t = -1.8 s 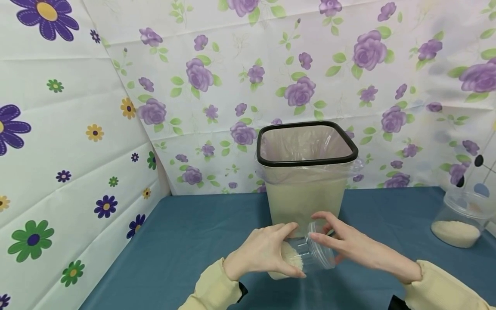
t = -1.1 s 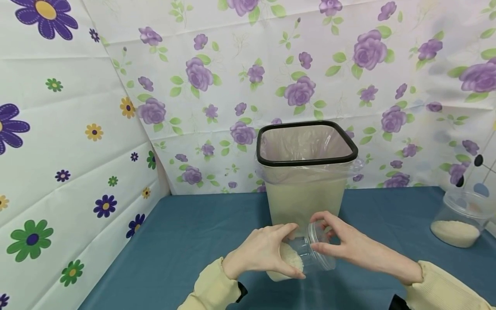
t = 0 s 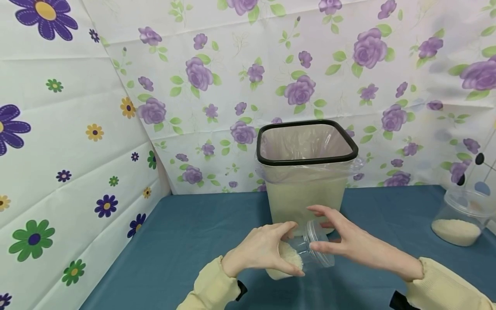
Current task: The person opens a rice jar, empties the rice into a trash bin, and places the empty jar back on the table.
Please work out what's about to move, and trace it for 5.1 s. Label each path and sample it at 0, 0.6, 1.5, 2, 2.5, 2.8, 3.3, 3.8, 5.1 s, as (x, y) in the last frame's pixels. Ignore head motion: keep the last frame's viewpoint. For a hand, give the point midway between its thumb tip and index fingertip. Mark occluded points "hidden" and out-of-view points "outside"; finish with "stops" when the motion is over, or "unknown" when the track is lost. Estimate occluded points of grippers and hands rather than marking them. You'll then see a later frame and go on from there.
clear plastic rice jar: (298, 252) (298, 252) (298, 251) (297, 251) (296, 252) (296, 252) (294, 250) (291, 249) (287, 247)
clear round jar lid: (321, 243) (321, 243) (320, 242) (321, 243) (320, 242) (321, 242) (329, 239) (343, 239) (383, 264)
left hand: (296, 246) (297, 246) (296, 245) (296, 246) (296, 246) (296, 245) (294, 243) (290, 242) (286, 242)
right hand: (306, 221) (311, 219) (309, 223) (307, 228) (307, 229) (309, 229) (315, 226) (325, 229) (359, 256)

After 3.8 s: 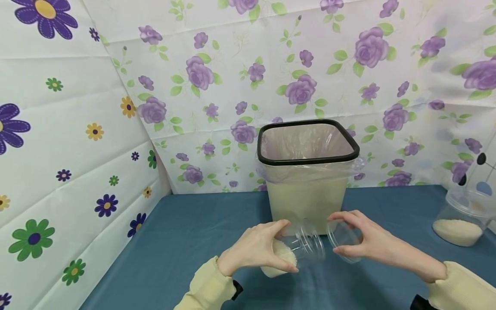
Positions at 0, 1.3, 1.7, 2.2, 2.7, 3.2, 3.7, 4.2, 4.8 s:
clear plastic rice jar: (291, 249) (288, 248) (287, 247) (286, 247) (286, 247) (285, 246) (283, 235) (272, 221) (256, 211)
clear round jar lid: (344, 239) (384, 264) stops
left hand: (290, 242) (286, 243) (286, 242) (285, 242) (284, 241) (284, 240) (279, 229) (268, 216) (254, 207)
right hand: (326, 229) (360, 256) (360, 258) (360, 260) (359, 256) (360, 229) (362, 196) (368, 172) (360, 143)

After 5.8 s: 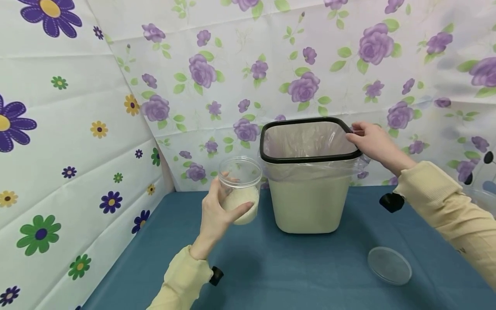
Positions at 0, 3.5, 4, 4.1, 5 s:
clear plastic rice jar: (241, 190) (245, 132) (248, 130) (247, 130) (251, 128)
left hand: (238, 187) (240, 135) (243, 133) (243, 133) (249, 130)

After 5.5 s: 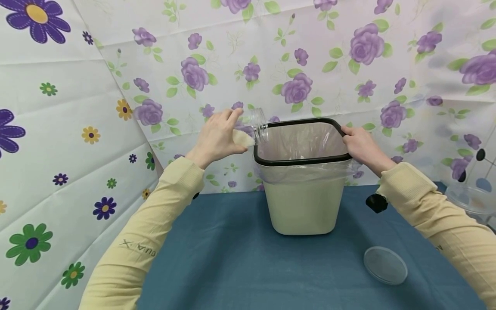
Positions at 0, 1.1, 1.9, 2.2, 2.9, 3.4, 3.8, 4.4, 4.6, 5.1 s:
clear plastic rice jar: (245, 129) (247, 128) (251, 128) (252, 128) (255, 127) stops
left hand: (242, 132) (245, 130) (248, 130) (249, 131) (252, 130) stops

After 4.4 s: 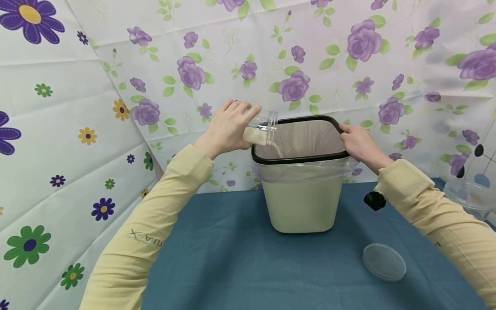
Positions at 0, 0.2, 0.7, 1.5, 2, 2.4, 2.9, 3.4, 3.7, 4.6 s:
clear plastic rice jar: (255, 125) (255, 125) (255, 125) (257, 125) (257, 124) (258, 124) (259, 124) (261, 124) (262, 124) (265, 124)

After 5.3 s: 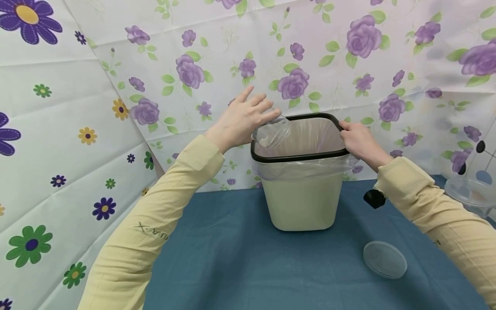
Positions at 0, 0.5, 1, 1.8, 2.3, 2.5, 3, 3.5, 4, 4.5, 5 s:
clear plastic rice jar: (267, 124) (269, 127) (272, 129) (275, 127) (275, 126) (274, 124) (274, 119) (275, 107) (271, 105) (277, 103) (276, 113)
left hand: (262, 123) (272, 124) (279, 124) (272, 127) (270, 127) (269, 125) (272, 120) (264, 113) (260, 107) (267, 105) (272, 117)

